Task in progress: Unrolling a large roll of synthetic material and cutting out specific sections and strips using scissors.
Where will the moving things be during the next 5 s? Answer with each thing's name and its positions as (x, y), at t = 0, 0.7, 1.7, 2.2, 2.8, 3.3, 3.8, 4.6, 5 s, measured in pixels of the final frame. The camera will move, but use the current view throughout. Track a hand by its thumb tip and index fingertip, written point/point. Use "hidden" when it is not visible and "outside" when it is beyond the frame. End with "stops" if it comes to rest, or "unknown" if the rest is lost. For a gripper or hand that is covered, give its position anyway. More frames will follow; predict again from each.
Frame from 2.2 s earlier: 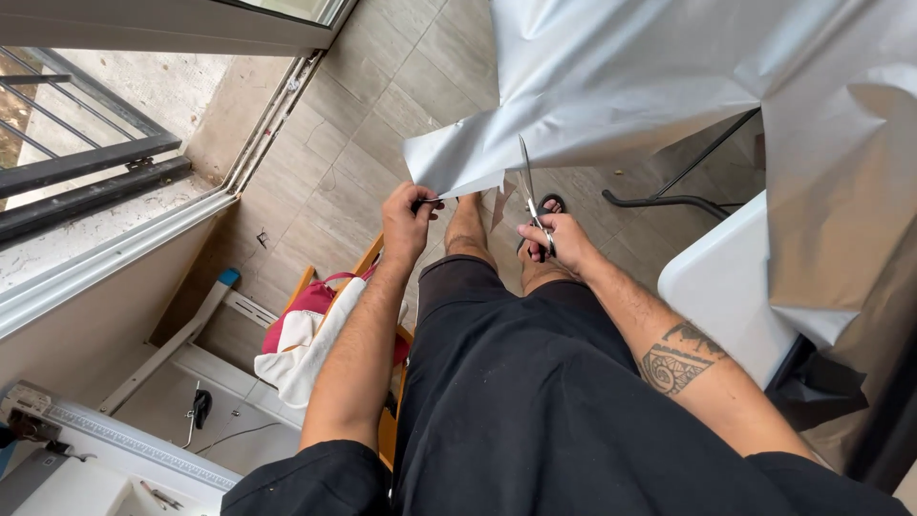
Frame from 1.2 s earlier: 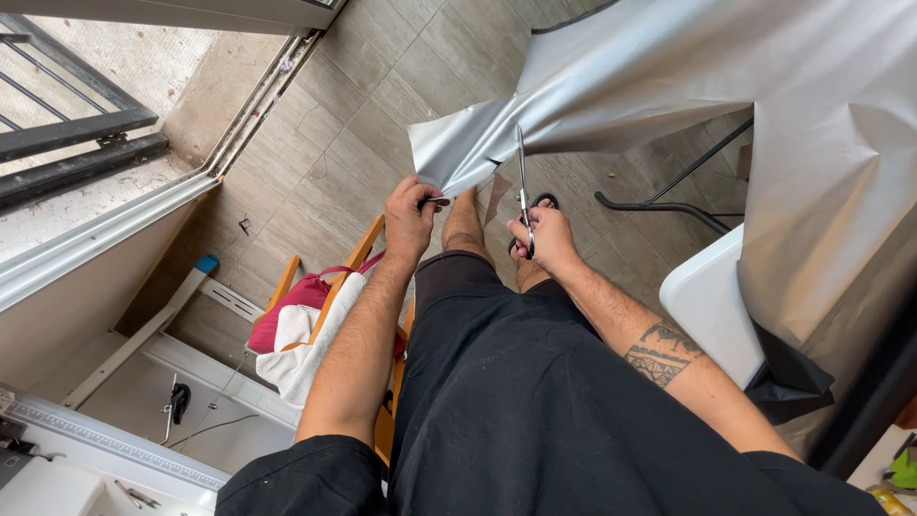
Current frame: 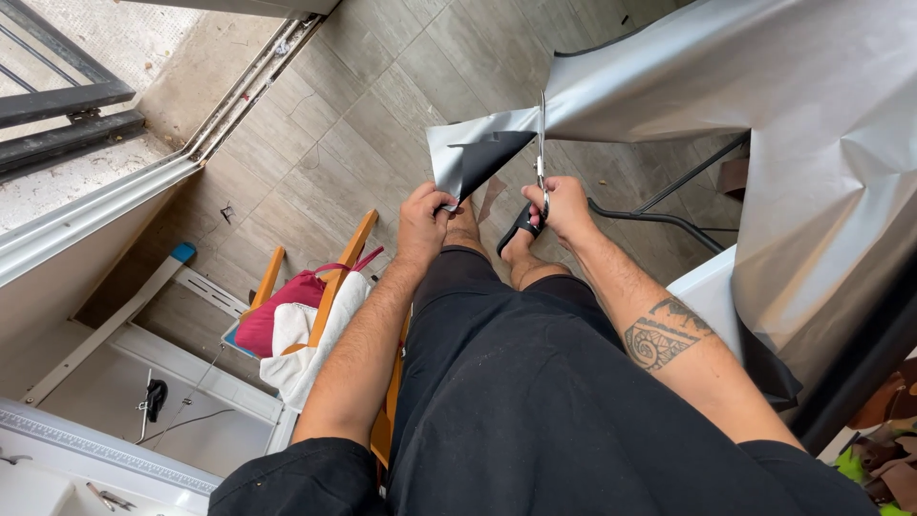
large metal scissors: (540, 175) (551, 210) (882, 391) (849, 324) (897, 328) (897, 328) (897, 328) (897, 328) hidden
roll of silver and black fabric: (781, 115) (766, 164) (766, 164) (766, 164) (766, 164) (766, 164) (780, 152) (738, 147) (782, 113)
small silver and black fabric piece: (473, 152) (446, 162) (901, 369) hidden hidden hidden hidden hidden hidden
left hand: (449, 203)/(452, 205) (447, 200)/(448, 201) (608, 227)/(614, 220) (610, 217)/(610, 204) (621, 171)/(618, 141) outside outside outside outside
right hand: (524, 191)/(528, 201) (536, 231)/(543, 236) (908, 375)/(902, 393) (854, 338)/(875, 347) (906, 297)/outside outside outside (842, 99)/(831, 99) (636, 133)/(635, 131)

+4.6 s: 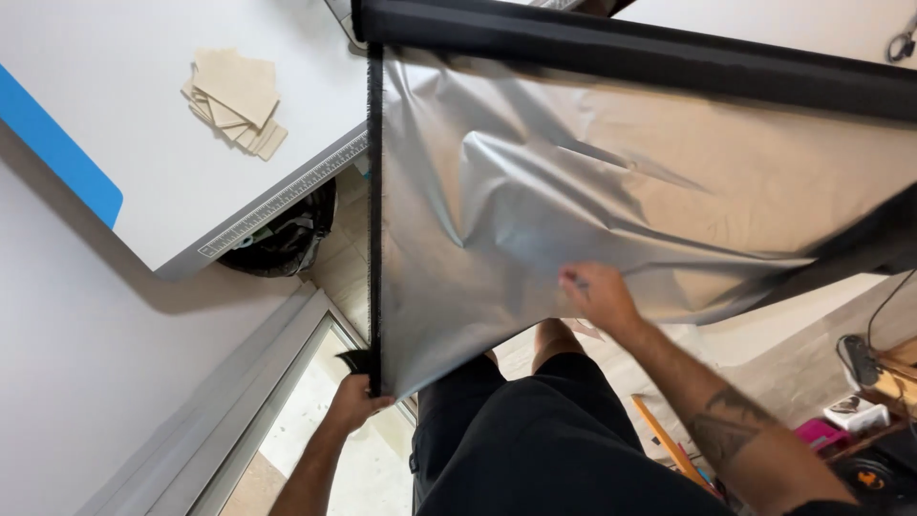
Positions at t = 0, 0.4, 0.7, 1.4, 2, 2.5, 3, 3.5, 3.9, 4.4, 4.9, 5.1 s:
roll of silver and black fabric: (587, 172) (564, 196) (526, 231) (494, 262) (467, 298) (466, 317) (470, 273) (487, 261) (496, 249) (528, 253) (550, 268) (544, 269)
left hand: (393, 401)/(386, 394) (401, 424)/(396, 433) (403, 468)/(401, 473) (351, 422)/(342, 415) (380, 441)/(372, 428) (388, 459)/(363, 414) (370, 410)/(379, 380) (375, 368)/(377, 367) (377, 344)/(379, 355) (389, 355)/(382, 341) (395, 368)/(397, 353) (396, 384)/(397, 355)
right hand: (562, 280)/(561, 271) (552, 387)/(550, 368) (519, 366)/(515, 321) (506, 443)/(508, 411) (513, 455)/(514, 438) (560, 465)/(565, 440) (559, 390)/(551, 380) (535, 352)/(537, 344) (523, 320)/(525, 318) (542, 332)/(546, 331) (555, 371)/(558, 374) (558, 369)/(566, 368)

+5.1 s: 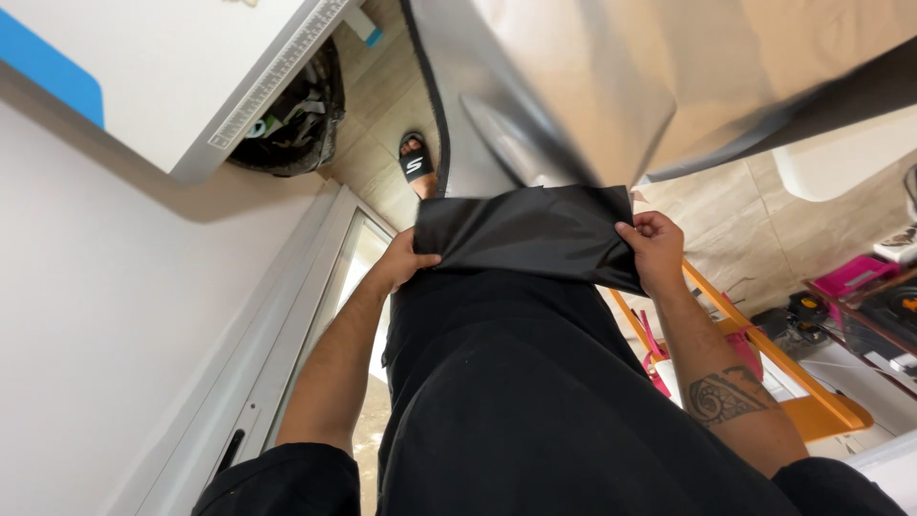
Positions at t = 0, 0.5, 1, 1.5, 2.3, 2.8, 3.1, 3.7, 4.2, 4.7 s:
roll of silver and black fabric: (587, 122) (606, 128) (592, 129) (566, 132) (561, 120) (554, 125) (558, 125) (567, 131) (558, 124) (550, 116)
left hand: (444, 261)/(441, 232) (456, 215)/(454, 208) (439, 243)/(435, 226) (408, 237)/(408, 257) (394, 228)/(397, 250) (404, 230)/(403, 234) (412, 212)/(409, 221) (417, 218)/(407, 211) (417, 214)/(402, 216) (406, 218)/(399, 218)
right hand: (620, 224)/(630, 223) (638, 229)/(640, 229) (648, 222)/(643, 229) (622, 213)/(620, 219) (605, 241)/(601, 242) (605, 250)/(606, 253) (601, 257)/(601, 262) (589, 270)/(604, 250) (586, 266)/(590, 256) (590, 178)/(595, 181)

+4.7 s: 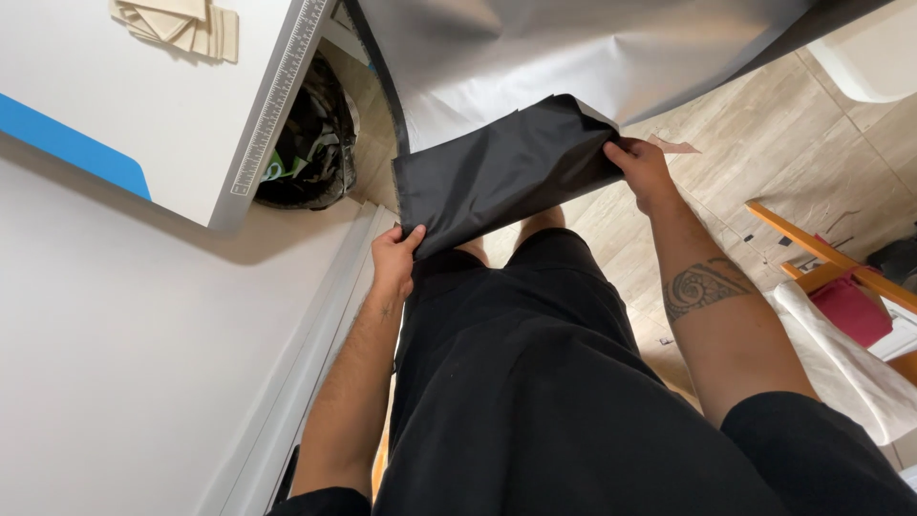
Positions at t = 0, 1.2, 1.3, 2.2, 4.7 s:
roll of silver and black fabric: (545, 86) (581, 34) (568, 30) (586, 15) outside
left hand: (423, 223)/(419, 224) (428, 200)/(429, 205) (428, 199)/(425, 200) (462, 206)/(457, 204) (534, 207)/(526, 212)
right hand: (603, 139)/(613, 141) (613, 157)/(618, 164) (611, 159)/(618, 164) (606, 171)/(613, 174) unknown

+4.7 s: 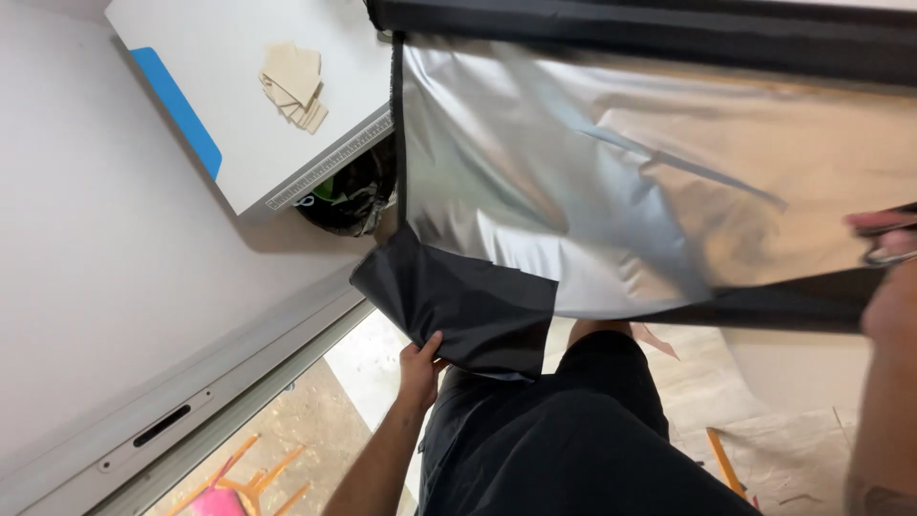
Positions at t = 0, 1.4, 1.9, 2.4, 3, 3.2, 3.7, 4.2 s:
large metal scissors: hidden (558, 377) (546, 369) (542, 370) (551, 367) (553, 366) (536, 359) (543, 356)
roll of silver and black fabric: (602, 186) (468, 290) (465, 294) (472, 293) stops
left hand: (442, 328)/(441, 328) (459, 336)/(460, 336) (457, 330)/(458, 332) (476, 335)/(471, 333) (453, 313)/(449, 312) (437, 304)/(431, 303) stops

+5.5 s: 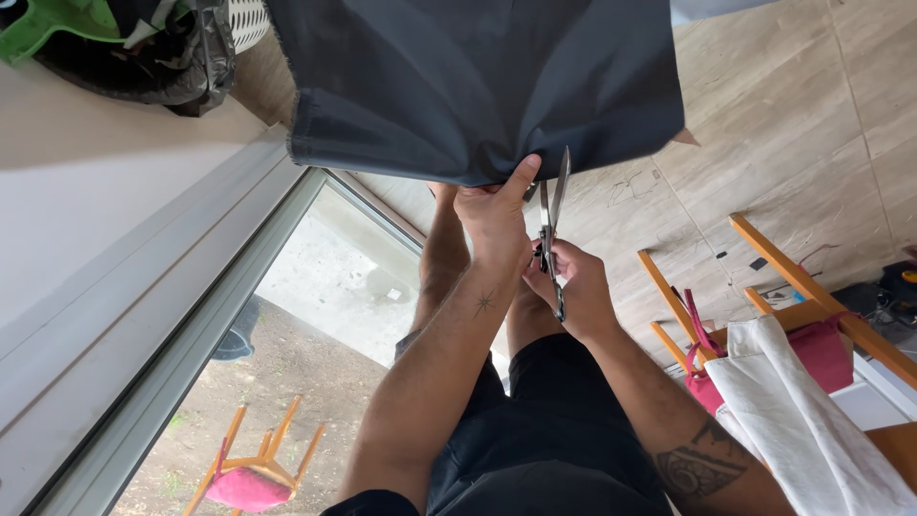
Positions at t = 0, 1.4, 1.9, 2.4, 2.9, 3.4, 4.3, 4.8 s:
large metal scissors: (550, 229) (561, 184) (563, 175) (571, 135) (582, 93) (591, 61) (618, 29) outside
roll of silver and black fabric: (484, 79) (463, 101) (462, 99) (465, 91) (458, 79) (467, 60) outside outside
left hand: (533, 158)/(504, 153) (546, 164)/(518, 167) (547, 165)/(522, 166) (550, 167)/(525, 173) (551, 157)/(525, 162) (557, 156)/(527, 158) (564, 176)/(537, 171) (561, 187)/(535, 196)
right hand: (522, 269)/(527, 246) (539, 229)/(539, 217) (541, 221)/(541, 209) (548, 187)/(547, 179) (558, 131)/(559, 123) (561, 100)/(563, 87) (599, 85)/(601, 74) outside

